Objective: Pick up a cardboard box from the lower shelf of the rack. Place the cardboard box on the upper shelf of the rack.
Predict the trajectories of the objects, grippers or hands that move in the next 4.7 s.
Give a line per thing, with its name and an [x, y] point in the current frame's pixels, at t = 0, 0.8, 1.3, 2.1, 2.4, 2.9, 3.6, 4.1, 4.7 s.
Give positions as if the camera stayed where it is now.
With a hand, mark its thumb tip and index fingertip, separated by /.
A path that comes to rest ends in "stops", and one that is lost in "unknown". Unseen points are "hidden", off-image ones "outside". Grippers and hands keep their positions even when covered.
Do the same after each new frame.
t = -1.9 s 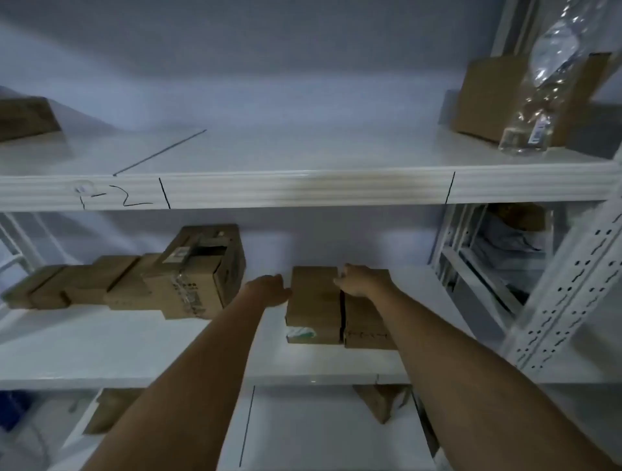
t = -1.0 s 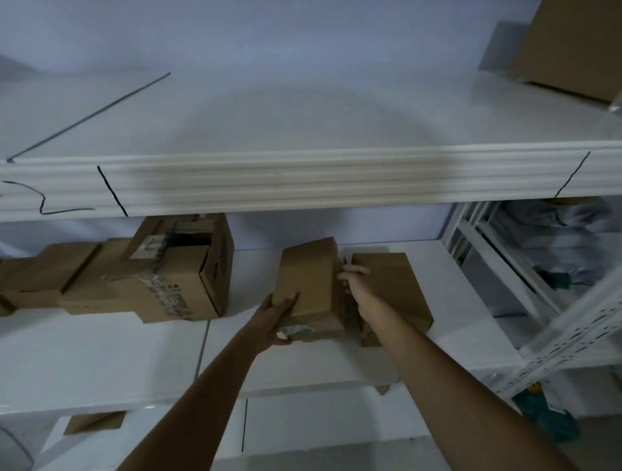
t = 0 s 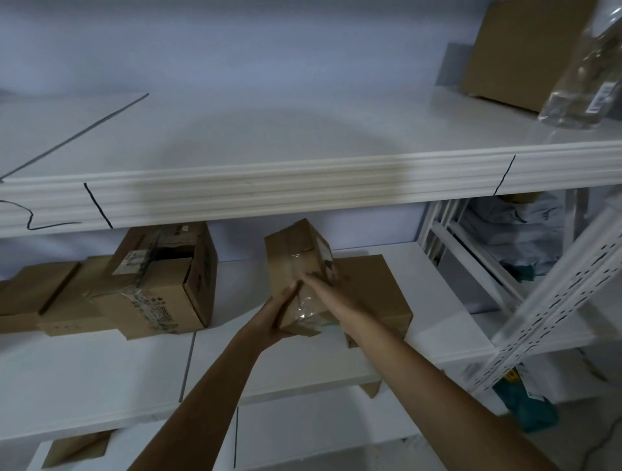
cardboard box with green-striped tape: [301, 276] [299, 281] [299, 286] [282, 314] [217, 360] outside hidden outside outside
left hand: [297, 285]/[308, 291] [278, 285]/[284, 287] [282, 296]/[289, 289] [261, 326]/[260, 311] [174, 389]/[187, 358] outside unknown
right hand: [303, 269]/[315, 266] [311, 290]/[311, 287] [323, 282]/[320, 281] [303, 298]/[306, 285] [230, 348]/[246, 320] outside unknown

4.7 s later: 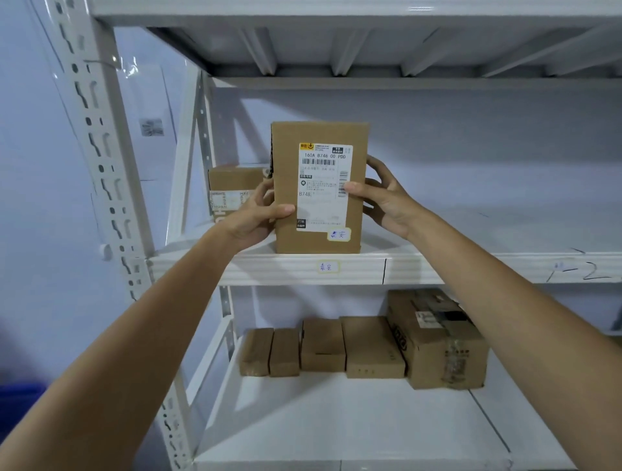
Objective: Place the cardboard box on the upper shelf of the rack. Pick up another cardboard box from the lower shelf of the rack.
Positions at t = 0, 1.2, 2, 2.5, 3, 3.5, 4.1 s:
left hand: [297, 212]/[290, 180] [322, 260]/[308, 248] outside outside outside outside/[607, 383] outside/[617, 370]
right hand: [343, 193]/[351, 161] [432, 249]/[442, 232] outside outside outside outside outside

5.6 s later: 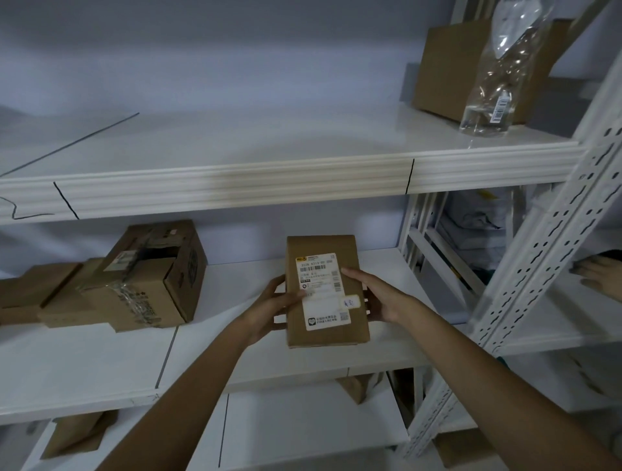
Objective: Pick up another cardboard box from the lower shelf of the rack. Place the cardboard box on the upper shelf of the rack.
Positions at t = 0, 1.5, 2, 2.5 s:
plain cardboard box with shipping label: [326, 290] [265, 344] outside outside
left hand: [307, 297]/[295, 278] [218, 378]/[223, 331] outside outside
right hand: [337, 273]/[334, 283] [285, 347]/[294, 320] outside/[45, 303] outside

